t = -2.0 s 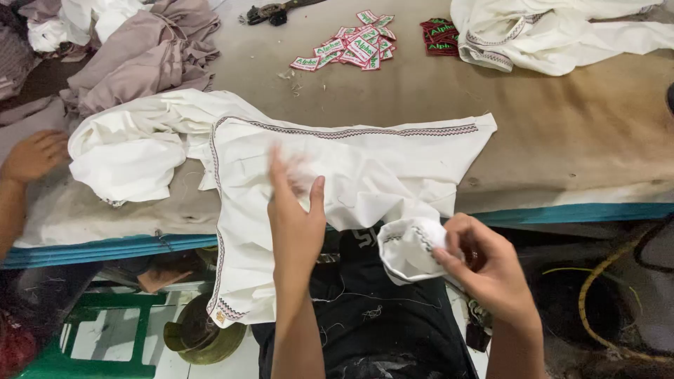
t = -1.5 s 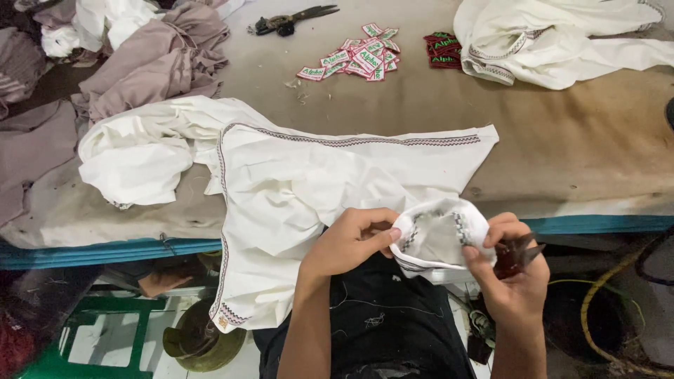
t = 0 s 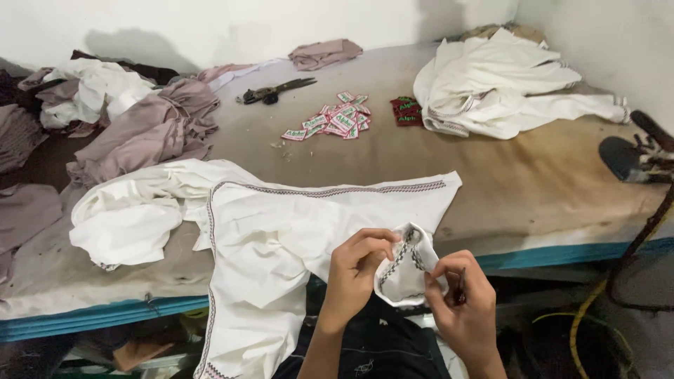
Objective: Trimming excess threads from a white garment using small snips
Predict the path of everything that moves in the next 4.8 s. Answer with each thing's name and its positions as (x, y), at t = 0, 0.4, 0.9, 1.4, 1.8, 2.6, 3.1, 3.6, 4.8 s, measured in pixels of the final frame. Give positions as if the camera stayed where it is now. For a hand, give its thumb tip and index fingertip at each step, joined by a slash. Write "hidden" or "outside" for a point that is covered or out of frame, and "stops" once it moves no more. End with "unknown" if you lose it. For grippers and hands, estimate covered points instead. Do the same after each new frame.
white garment with embroidered trim: (311, 244) (303, 244) (310, 241) (311, 237) (315, 239) (317, 237) (322, 232) (310, 239) (311, 240)
small red-handled thread snips: (460, 287) (444, 277) (422, 277) (417, 281) (423, 283) (444, 290) (447, 304) (451, 304) (484, 300)
left hand: (385, 245)/(392, 260) (387, 254)/(392, 276) (400, 273)/(405, 296) (389, 269)/(400, 290) (394, 269)/(403, 296) (370, 262)/(383, 274) (311, 245)/(324, 251) (361, 295)/(382, 275) (418, 297)/(422, 308)
right hand: (428, 274)/(436, 282) (419, 285)/(441, 260) (419, 285)/(426, 271) (410, 290)/(422, 275) (412, 293)/(426, 278) (426, 284)/(411, 273) (421, 307)/(410, 325) (423, 308)/(421, 322) (453, 300)/(443, 308)

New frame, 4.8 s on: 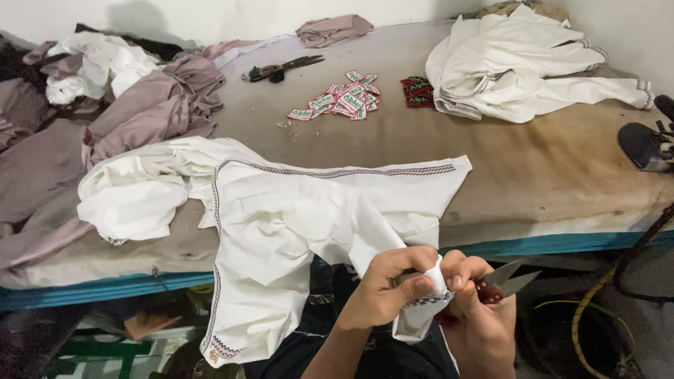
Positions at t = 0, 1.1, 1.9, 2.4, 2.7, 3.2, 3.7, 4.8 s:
white garment with embroidered trim: (319, 219) (311, 220) (311, 215) (309, 217) (311, 208) (314, 214) (315, 210) (320, 215)
small red-handled thread snips: (498, 285) (499, 273) (461, 269) (440, 262) (444, 260) (458, 266) (454, 277) (460, 265)
left hand: (429, 280)/(431, 291) (364, 226)/(381, 222) (340, 215)/(348, 215) (344, 209)/(356, 217) (306, 212)/(356, 231) (366, 253)/(361, 254) (330, 241)/(354, 217) (410, 278)/(420, 253)
right hand: (465, 284)/(454, 292) (462, 255)/(458, 251) (434, 251)/(430, 253) (426, 253)/(413, 246) (427, 251)/(418, 248) (422, 260)/(425, 255) (418, 253)/(429, 262) (427, 250)/(430, 242)

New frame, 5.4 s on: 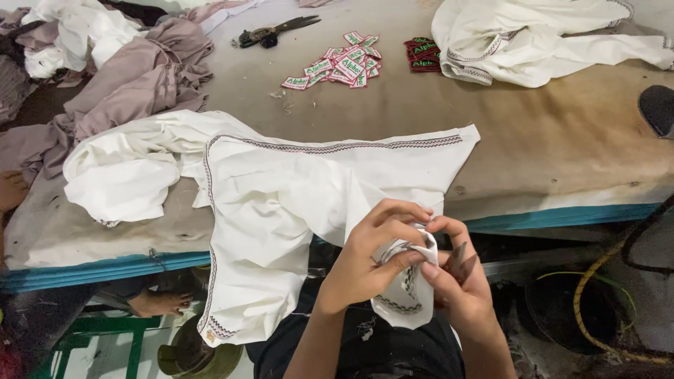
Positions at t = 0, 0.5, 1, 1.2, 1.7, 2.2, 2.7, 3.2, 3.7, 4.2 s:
small red-handled thread snips: (459, 263) (440, 266) (425, 263) (425, 264) (426, 254) (426, 253) (426, 251) (424, 251) (425, 258) (425, 257)
left hand: (424, 252)/(427, 247) (404, 246)/(406, 245) (405, 258)/(411, 258) (404, 260)/(411, 258) (403, 252)/(406, 249) (400, 241)/(405, 242) (404, 245)/(412, 249) stops
right hand: (426, 265)/(430, 232) (430, 279)/(432, 270) (424, 269)/(415, 275) (424, 268)/(416, 279) (434, 256)/(435, 278) (426, 258)/(419, 250) (423, 259)/(422, 245) (425, 261)/(420, 258) (427, 265)/(419, 259) (426, 266)/(413, 256)

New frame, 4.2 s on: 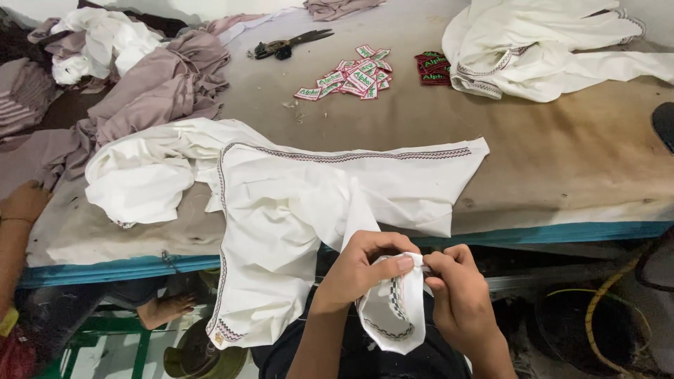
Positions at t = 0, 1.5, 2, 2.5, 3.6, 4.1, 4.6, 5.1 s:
white garment with embroidered trim: (322, 206) (320, 212) (326, 209) (309, 214) (320, 172) (320, 174) (313, 173) (304, 191)
small red-handled thread snips: (432, 271) hidden hidden (391, 227) (358, 141) (349, 151) (365, 144) (367, 144)
left hand: (412, 260)/(418, 266) (69, 196)/(73, 175) (59, 177)/(52, 178) (300, 170)/(303, 164) (335, 142)/(334, 145) (336, 142)/(336, 147) (207, 143)/(210, 140) (183, 182)/(185, 181)
right hand: (433, 279)/(420, 269) outside/(320, 366) unknown

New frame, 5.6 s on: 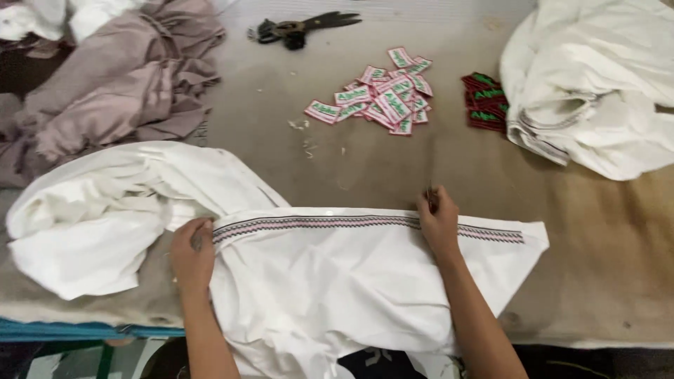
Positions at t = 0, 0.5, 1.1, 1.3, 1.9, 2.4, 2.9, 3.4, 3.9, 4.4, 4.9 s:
white garment with embroidered trim: (326, 295) (337, 288) (318, 302) (315, 306) (346, 299) (362, 302) (361, 312) (357, 345) outside outside outside
small red-handled thread snips: (432, 199) (426, 198) (433, 195) (434, 197) (433, 194) (427, 194) (358, 327) (380, 363) outside outside outside
left hand: (209, 222)/(208, 218) (207, 234)/(206, 223) (196, 258)/(177, 243) (194, 261)/(180, 243) (270, 309)/(278, 284) (304, 332)/(322, 321) (305, 330)/(317, 324) outside/(340, 375) outside outside outside
right hand: (423, 198)/(425, 199) (417, 198)/(423, 201) (422, 194)/(426, 197) (423, 194)/(426, 196) (423, 196)/(425, 195) (418, 194)/(423, 197) (331, 321)/(322, 305) (346, 360)/(350, 374) outside outside/(366, 377) outside

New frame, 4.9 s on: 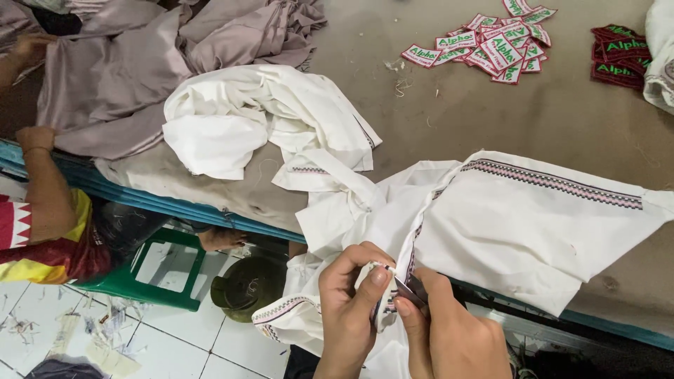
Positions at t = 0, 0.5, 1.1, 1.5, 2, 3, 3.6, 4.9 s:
right hand: (403, 301)/(417, 271) (405, 297)/(417, 262) (404, 287)/(408, 269) (411, 295)/(414, 271) (407, 296)/(415, 271) (404, 294)/(407, 283) (409, 299)/(414, 272) (404, 307)/(405, 281)

